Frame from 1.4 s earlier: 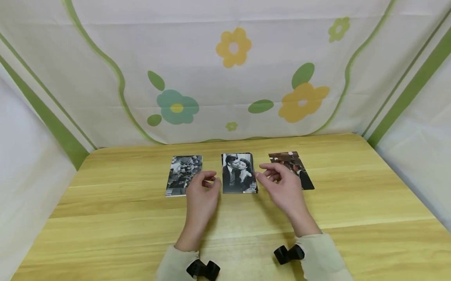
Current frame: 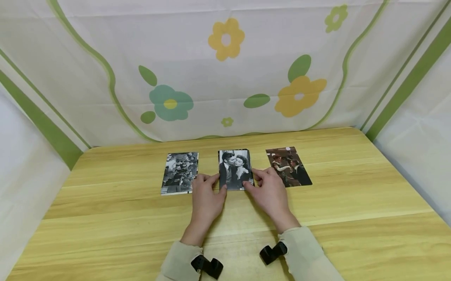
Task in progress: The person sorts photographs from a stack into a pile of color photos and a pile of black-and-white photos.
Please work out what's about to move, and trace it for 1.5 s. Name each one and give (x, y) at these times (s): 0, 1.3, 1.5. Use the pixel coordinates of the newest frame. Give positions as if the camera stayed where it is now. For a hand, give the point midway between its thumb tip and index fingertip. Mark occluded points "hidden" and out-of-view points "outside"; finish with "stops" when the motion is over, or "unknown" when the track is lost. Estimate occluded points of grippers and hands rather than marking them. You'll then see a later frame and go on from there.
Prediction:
black-and-white photo of a kissing couple: (235, 169) (234, 159) (233, 155)
left hand: (222, 182) (218, 173) (216, 170)
right hand: (247, 176) (248, 165) (249, 162)

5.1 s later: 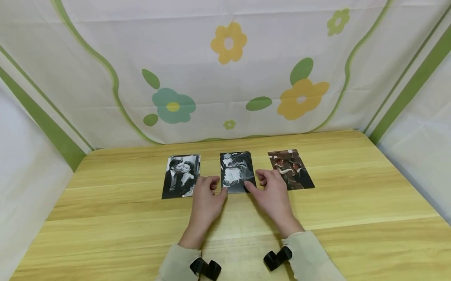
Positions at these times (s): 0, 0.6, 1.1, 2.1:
black-and-white photo with a bright white patch: (237, 172) (237, 172) (237, 170) (232, 161)
left hand: (223, 186) (224, 184) (223, 183) (213, 172)
right hand: (251, 179) (249, 180) (249, 178) (245, 170)

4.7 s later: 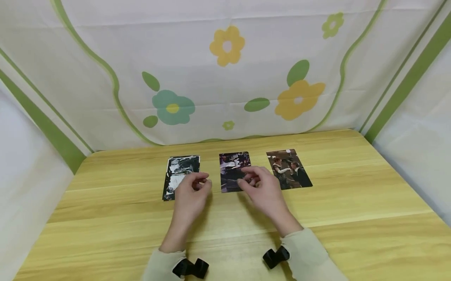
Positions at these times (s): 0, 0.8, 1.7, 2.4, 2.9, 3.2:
purple-toned color photo: (235, 171) (235, 171) (237, 171) (237, 169) (237, 165) (237, 160)
left hand: (208, 180) (221, 186) (224, 182) (223, 180) (221, 177) (220, 172)
right hand: (239, 177) (249, 177) (247, 176) (247, 176) (247, 172) (248, 164)

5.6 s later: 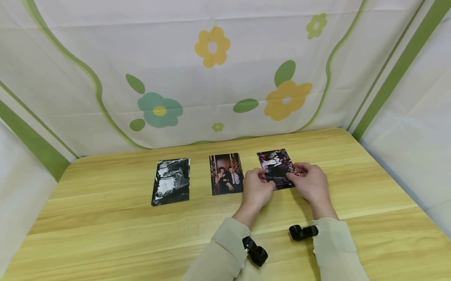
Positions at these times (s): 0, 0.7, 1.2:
left hand: (270, 179) (265, 176) (221, 175)
right hand: (293, 170) (280, 162) (253, 162)

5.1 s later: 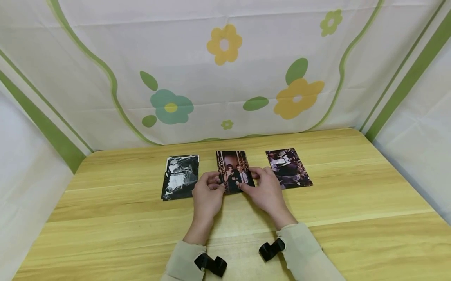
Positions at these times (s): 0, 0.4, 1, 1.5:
color photo of two people against a red backdrop: (234, 171) (234, 170) (233, 165) (232, 160)
left hand: (221, 181) (221, 181) (218, 176) (215, 171)
right hand: (245, 177) (246, 177) (247, 167) (248, 163)

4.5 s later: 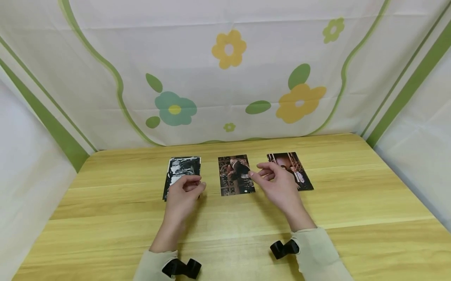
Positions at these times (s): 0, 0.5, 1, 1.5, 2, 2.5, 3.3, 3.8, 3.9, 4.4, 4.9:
brown-toned color photo: (236, 175) (236, 175) (236, 175) (235, 172) (235, 173) (233, 173) (231, 173) (236, 173) (236, 173) (232, 166) (241, 159)
left hand: (202, 183) (206, 185) (219, 187) (223, 186) (224, 185) (223, 185) (222, 183) (222, 182) (221, 182) (218, 176) (227, 170)
right hand: (254, 170) (254, 174) (252, 180) (249, 182) (247, 183) (245, 184) (244, 184) (246, 183) (247, 182) (245, 175) (258, 166)

